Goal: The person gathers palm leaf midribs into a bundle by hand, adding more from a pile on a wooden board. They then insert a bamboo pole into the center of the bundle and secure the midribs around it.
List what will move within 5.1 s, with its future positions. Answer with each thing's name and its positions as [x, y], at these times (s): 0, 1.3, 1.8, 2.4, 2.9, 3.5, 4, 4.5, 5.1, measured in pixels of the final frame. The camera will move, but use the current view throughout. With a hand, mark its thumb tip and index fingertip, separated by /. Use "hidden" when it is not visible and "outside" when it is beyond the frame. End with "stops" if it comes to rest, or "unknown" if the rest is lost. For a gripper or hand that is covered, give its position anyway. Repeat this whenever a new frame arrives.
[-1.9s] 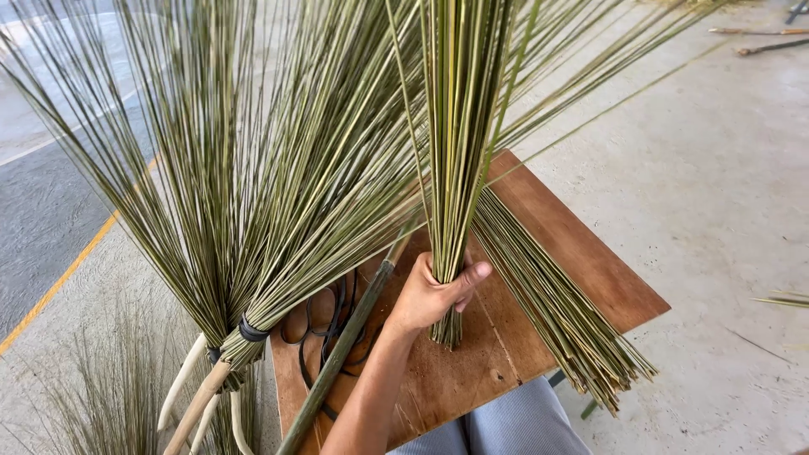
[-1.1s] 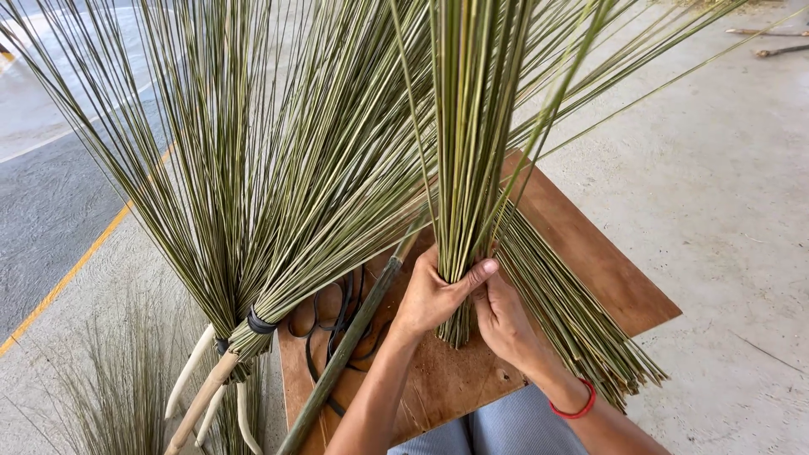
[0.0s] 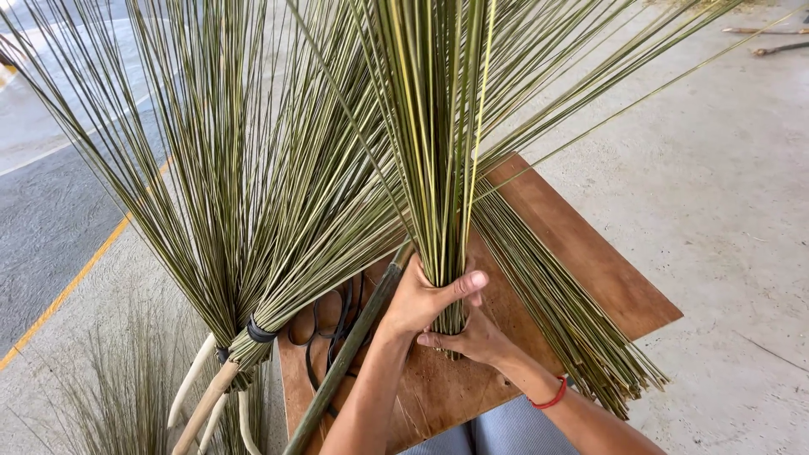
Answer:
large bundle of green palm midribs: [439, 167] [461, 169] [463, 168] [462, 168] [462, 169] [466, 167] [464, 166] [447, 168] [451, 164]
small bunch of palm midribs: hidden hidden [585, 249] [598, 250] [710, 217] [704, 248] [606, 251] hidden hidden
left hand: [479, 275]/[474, 268] [485, 280]/[461, 299] [485, 280]/[463, 299] [484, 280]/[464, 299] [485, 281]/[465, 298] [487, 281]/[470, 297] [483, 281]/[468, 299] [482, 282]/[474, 271] [484, 288]/[475, 293]
right hand: [426, 341]/[426, 296] [576, 273]/[580, 280] [596, 262]/[596, 265] [605, 259]/[608, 268] [714, 245]/[701, 251] [695, 247]/[689, 250] [531, 305]/[517, 301] [463, 325]/[468, 278] [427, 335]/[440, 304]

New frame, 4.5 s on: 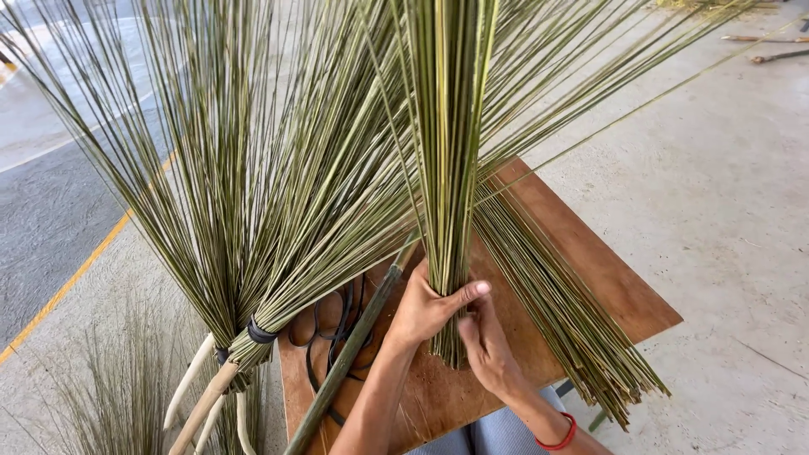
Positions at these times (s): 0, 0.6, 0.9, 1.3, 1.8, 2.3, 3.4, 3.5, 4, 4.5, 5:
small bunch of palm midribs: hidden hidden hidden hidden hidden [592, 253] [647, 247] [675, 247] [793, 284] [712, 290] [507, 157]
left hand: [482, 287]/[474, 275] [484, 292]/[475, 297] [479, 289]/[469, 297] [479, 286]/[463, 301] [479, 287]/[461, 302] [479, 287]/[462, 303] [479, 287]/[462, 301] [480, 287]/[464, 301] [480, 288]/[464, 299] [478, 289]/[465, 297] [476, 295]/[469, 277]
right hand: [463, 330]/[468, 282] [426, 339]/[439, 308] [428, 351]/[449, 308] [553, 275]/[577, 279] [556, 277]/[565, 284] [594, 262]/[595, 266] [648, 258]/[645, 262] [675, 260]/[674, 264] [790, 274]/[784, 272] [720, 294]/[685, 293] [472, 297]/[471, 266]

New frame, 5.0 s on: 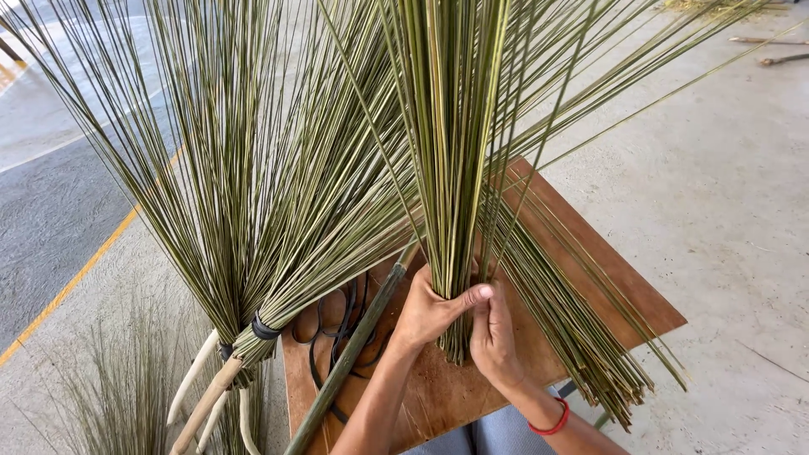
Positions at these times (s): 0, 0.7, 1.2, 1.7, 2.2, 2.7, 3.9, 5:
large bundle of green palm midribs: [453, 172] [471, 173] [467, 174] [467, 175] [468, 174] [471, 172] [473, 171] [463, 172]
small bunch of palm midribs: [598, 273] [598, 273] [598, 273] [607, 277] [671, 267] [791, 282] hidden hidden
left hand: [485, 295]/[477, 277] [497, 302]/[487, 292] [494, 298]/[484, 297] [497, 296]/[481, 300] [496, 296]/[482, 297] [496, 289]/[488, 295] [497, 292]/[491, 277] [501, 321]/[484, 300]
right hand: [480, 297]/[479, 266] [435, 336]/[458, 283] [494, 316]/[488, 284] [606, 286]/[617, 288] [677, 281]/[681, 286] outside/[800, 286] [448, 343]/[461, 275] [445, 351]/[444, 297]

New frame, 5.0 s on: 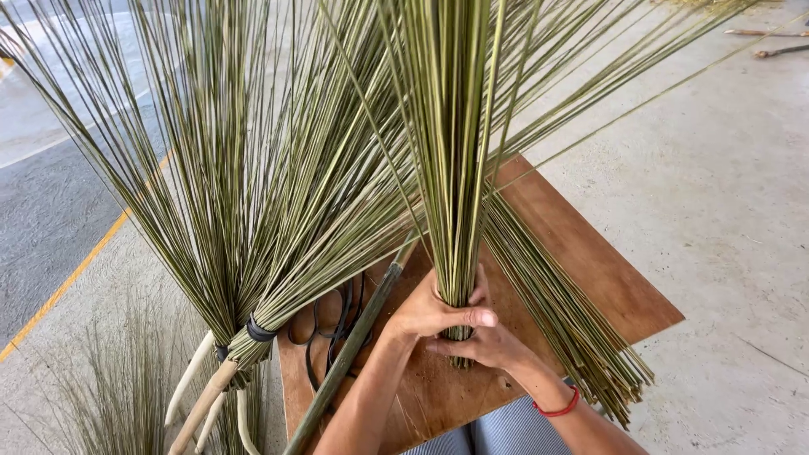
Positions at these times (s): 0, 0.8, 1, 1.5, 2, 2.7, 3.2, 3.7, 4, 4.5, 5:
small bunch of palm midribs: hidden hidden hidden [579, 271] [573, 281] [649, 255] [615, 254] [669, 230] [751, 269] [500, 152] hidden
left hand: [489, 326]/[473, 304] [485, 304]/[475, 310] [485, 305]/[478, 311] [489, 303]/[474, 312] [489, 303]/[473, 310] [487, 303]/[472, 310] [489, 303]/[473, 309] [490, 299]/[476, 304] [491, 299]/[481, 302] [494, 300]/[489, 290] [482, 285]/[477, 288]
right hand: [436, 355]/[435, 300] [575, 293]/[581, 294] [569, 292]/[579, 296] [584, 282]/[587, 284] [575, 289]/[580, 296] [652, 271]/[644, 274] [616, 269]/[610, 274] [664, 249]/[646, 252] [752, 259]/[731, 262] [483, 307]/[484, 273] [490, 266]/[476, 264]

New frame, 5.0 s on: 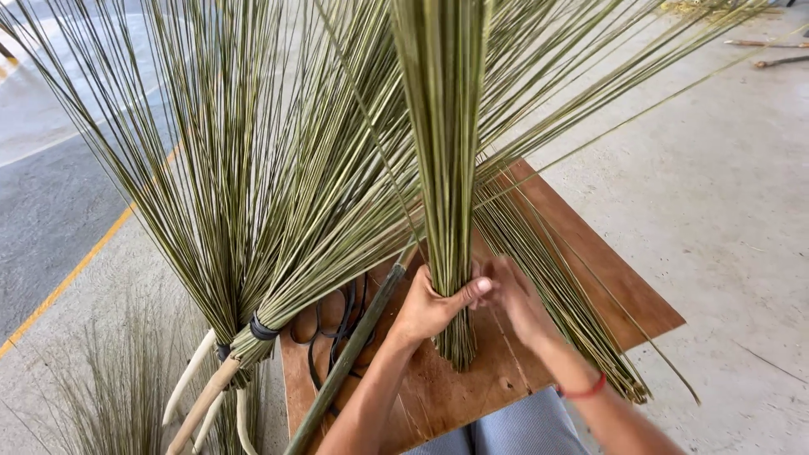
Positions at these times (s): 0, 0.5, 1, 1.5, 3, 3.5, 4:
small bunch of palm midribs: hidden hidden hidden [521, 200] [718, 174] [663, 238] [724, 293]
right hand: [493, 269]/[479, 267] [429, 269]/[422, 259] [433, 249]/[438, 247] [509, 226]/[525, 233] [726, 153]/[714, 154] [647, 247]/[627, 250] outside/[771, 286]

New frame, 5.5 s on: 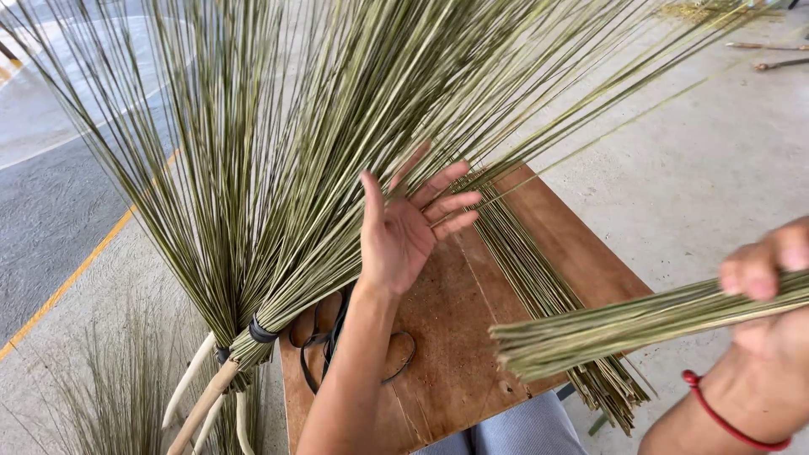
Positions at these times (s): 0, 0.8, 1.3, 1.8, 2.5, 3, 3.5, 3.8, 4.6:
large bundle of green palm midribs: [740, 298] [484, 171] [471, 183] [453, 188] [456, 183] [453, 179] [454, 178] [460, 178] [463, 175]
small bunch of palm midribs: hidden hidden hidden hidden [530, 246] [608, 197] [757, 276] [550, 182] hidden
left hand: [363, 174]/[428, 143] [497, 323]/[475, 307] [492, 323]/[478, 310] [497, 305]/[481, 311] [499, 304]/[479, 311] [497, 303]/[477, 309] [498, 302]/[482, 305] [497, 306]/[480, 305] [486, 300]/[482, 286]
right hand: outside/[789, 287] [445, 259]/[432, 243] [444, 264]/[439, 253] [505, 267]/[439, 227] [527, 247]/[541, 252] [608, 177]/[597, 185] outside/[786, 274] [536, 228]/[518, 232] [449, 249]/[455, 226]

